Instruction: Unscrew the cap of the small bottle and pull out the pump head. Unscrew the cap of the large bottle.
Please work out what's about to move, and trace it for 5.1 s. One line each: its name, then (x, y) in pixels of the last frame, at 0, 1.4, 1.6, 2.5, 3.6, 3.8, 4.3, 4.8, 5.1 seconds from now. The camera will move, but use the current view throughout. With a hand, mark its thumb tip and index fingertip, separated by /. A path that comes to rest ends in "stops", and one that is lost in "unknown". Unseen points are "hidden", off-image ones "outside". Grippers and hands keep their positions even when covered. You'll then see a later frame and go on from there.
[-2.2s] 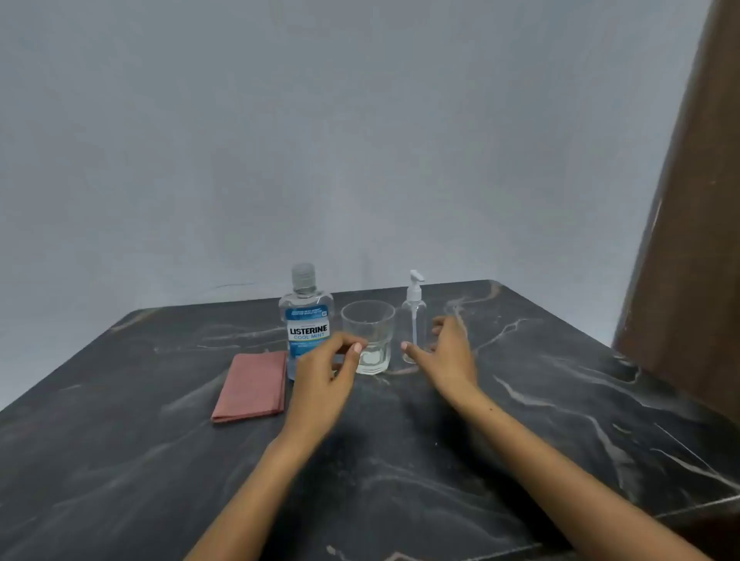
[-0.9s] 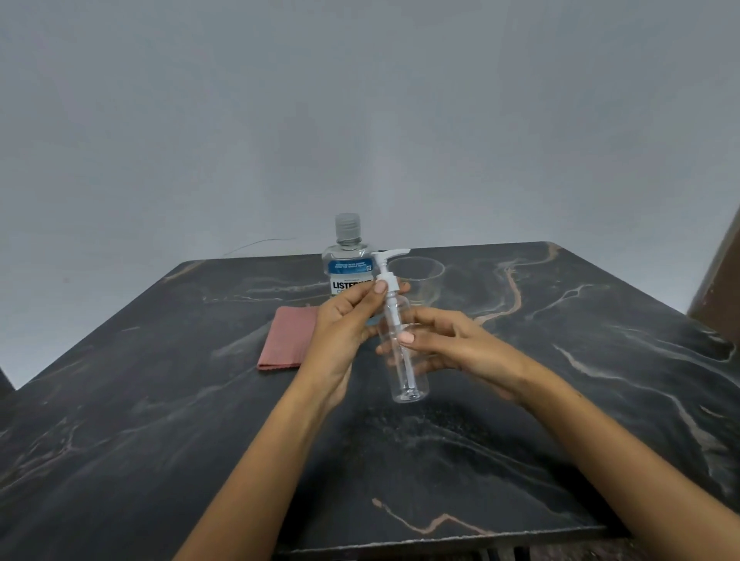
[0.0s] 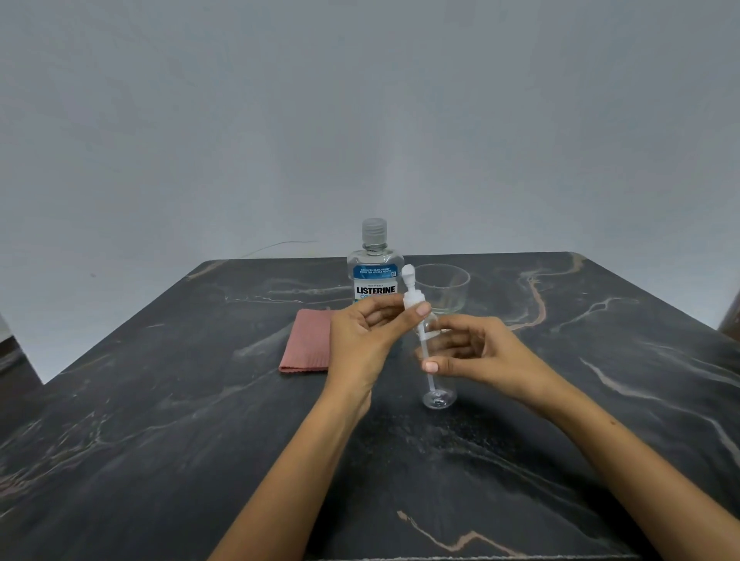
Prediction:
small clear plastic bottle: (431, 361) (432, 348) (434, 345) (417, 351) (405, 359) stops
white pump head with tube: (415, 302) (402, 288) (396, 262) (370, 357) (361, 379) stops
Listerine mouthwash bottle: (376, 287) (376, 287) (376, 287) (376, 287) (376, 287) (376, 287) (376, 287) (375, 289) (369, 261)
translucent screw cap: (375, 230) (375, 230) (375, 230) (375, 230) (375, 230) (375, 230) (375, 230) (374, 232) (379, 199)
left hand: (429, 310)/(414, 292) (406, 287)/(379, 269) (398, 260)/(377, 249) (380, 343)/(367, 344) (376, 349)/(363, 360) (369, 343)/(361, 355) (370, 278)/(347, 257) (383, 274)/(352, 257) (382, 246)/(348, 225)
right hand: (426, 369)/(417, 327) (425, 365)/(421, 320) (430, 364)/(425, 321) (412, 380)/(414, 332) (404, 402)/(399, 346) (444, 406)/(422, 353) (446, 328)/(447, 321) (445, 332)/(445, 325) (448, 323)/(450, 316)

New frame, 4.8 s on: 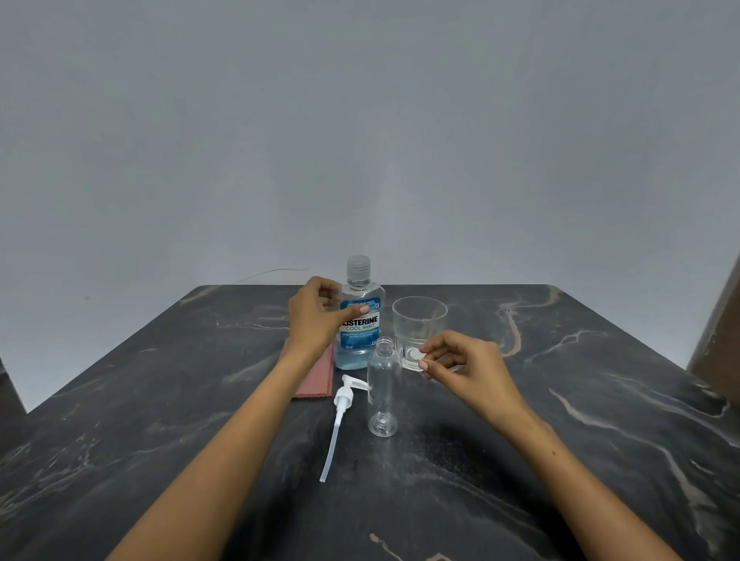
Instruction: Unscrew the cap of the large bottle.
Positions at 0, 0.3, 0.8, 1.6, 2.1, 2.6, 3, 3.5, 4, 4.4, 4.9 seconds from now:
Listerine mouthwash bottle: (358, 320) (352, 296) (428, 294) (449, 358) (440, 368) stops
translucent screw cap: (358, 267) (363, 239) (440, 216) (446, 285) (446, 300) (448, 297) (446, 283) (422, 297) (448, 408) (462, 455) (461, 456)
left hand: (366, 306)/(338, 290) (365, 281)/(334, 262) (439, 276)/(407, 250) (445, 286)/(445, 259) (457, 297)/(449, 285) (438, 293)/(427, 263) (456, 288)/(442, 256) (436, 299)/(414, 287) (374, 311)/(363, 317) (391, 339)/(378, 333) (405, 372)/(379, 346)
right hand: (422, 362)/(422, 355) (424, 354)/(426, 347) (449, 320)/(472, 274) (452, 348)/(467, 305) (443, 358)/(459, 319) (444, 359)/(461, 320) (444, 359)/(462, 316) (432, 334)/(460, 281) (453, 424)/(433, 396) (455, 466)/(452, 409) (438, 364)/(468, 312)

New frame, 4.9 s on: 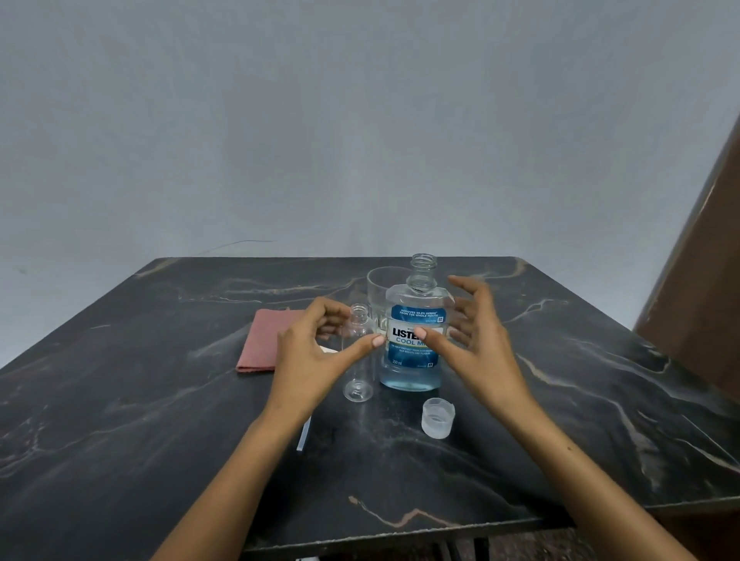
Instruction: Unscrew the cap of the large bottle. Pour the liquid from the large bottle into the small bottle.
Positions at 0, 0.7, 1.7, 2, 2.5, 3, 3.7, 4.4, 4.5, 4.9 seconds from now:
Listerine mouthwash bottle: (415, 333) (427, 330) (434, 322) (435, 312) (437, 305) (436, 300) (438, 296) stops
left hand: (383, 340)/(355, 315) (372, 335)/(353, 319) (371, 339)/(352, 319) stops
right hand: (415, 331)/(444, 280) (416, 321)/(404, 277) (420, 317)/(376, 283) (422, 308)/(373, 281) (421, 301)/(371, 277) (419, 300)/(371, 279) stops

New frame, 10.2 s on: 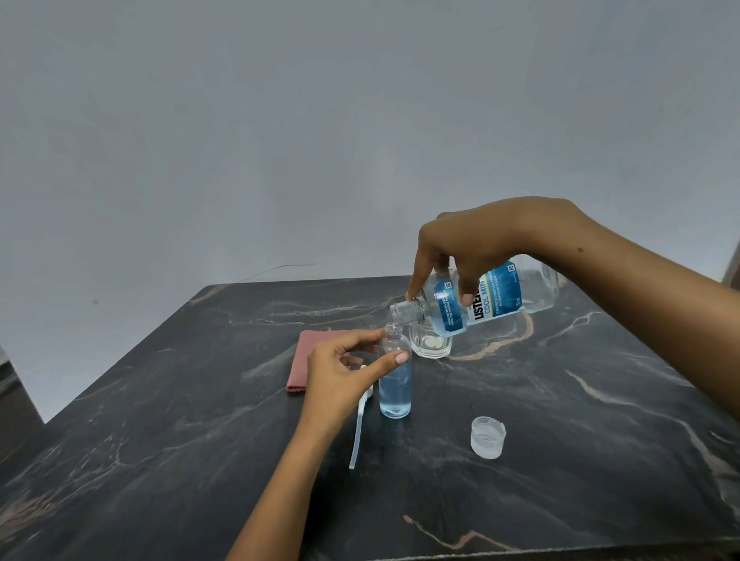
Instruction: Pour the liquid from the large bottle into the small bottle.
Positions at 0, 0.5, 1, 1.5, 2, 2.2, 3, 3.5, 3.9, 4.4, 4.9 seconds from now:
Listerine mouthwash bottle: (478, 296) (477, 293) (476, 291) (472, 287) (471, 286) (470, 286) (464, 280) (475, 321) (465, 341) stops
left hand: (404, 356)/(389, 330) (404, 356)/(387, 331) (404, 355)/(389, 329) (404, 356)/(388, 326) (365, 323)/(389, 332) (358, 318)/(385, 326) (358, 318)/(388, 328) (355, 317)/(388, 328) (363, 320)/(390, 327) (381, 333)/(390, 333) (390, 338)/(392, 326)
right hand: (461, 304)/(404, 296) (461, 302)/(401, 295) (458, 297)/(398, 293) (459, 291)/(394, 294) (458, 291)/(393, 294) (456, 289)/(394, 291) (447, 275)/(386, 287) (471, 323)/(415, 302) (464, 338)/(462, 290) (464, 345)/(480, 304) (486, 379)/(499, 356)

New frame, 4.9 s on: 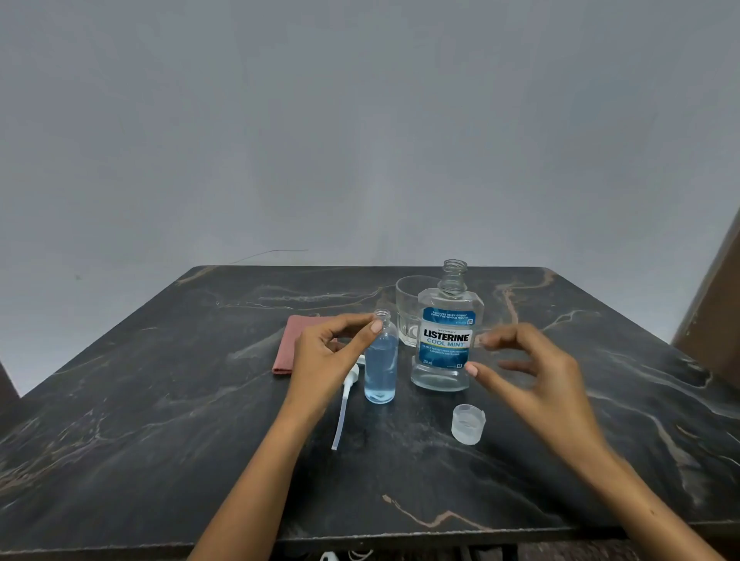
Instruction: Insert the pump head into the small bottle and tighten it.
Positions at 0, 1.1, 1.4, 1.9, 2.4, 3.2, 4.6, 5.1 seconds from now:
small clear plastic bottle: (380, 359) (380, 360) (381, 359) (381, 359) (381, 359) (379, 358) (366, 360) (353, 365)
white pump head with tube: (349, 378) (349, 378) (349, 378) (350, 369) (308, 279) (342, 230) (366, 309) (347, 318)
translucent screw cap: (467, 423) (450, 409) stops
left hand: (379, 324)/(381, 313) (386, 335)/(376, 315) (353, 309)/(366, 318) (365, 366)/(359, 350) (319, 275)/(300, 274) (355, 233)/(332, 229) (380, 314)/(365, 298) (379, 317)/(365, 306)
right hand: (470, 368)/(484, 346) (426, 423)/(452, 394) (425, 427)/(453, 394) (419, 387)/(444, 380) (360, 360)/(389, 322) (357, 361)/(386, 322) (348, 360)/(368, 311) (335, 366)/(350, 326)

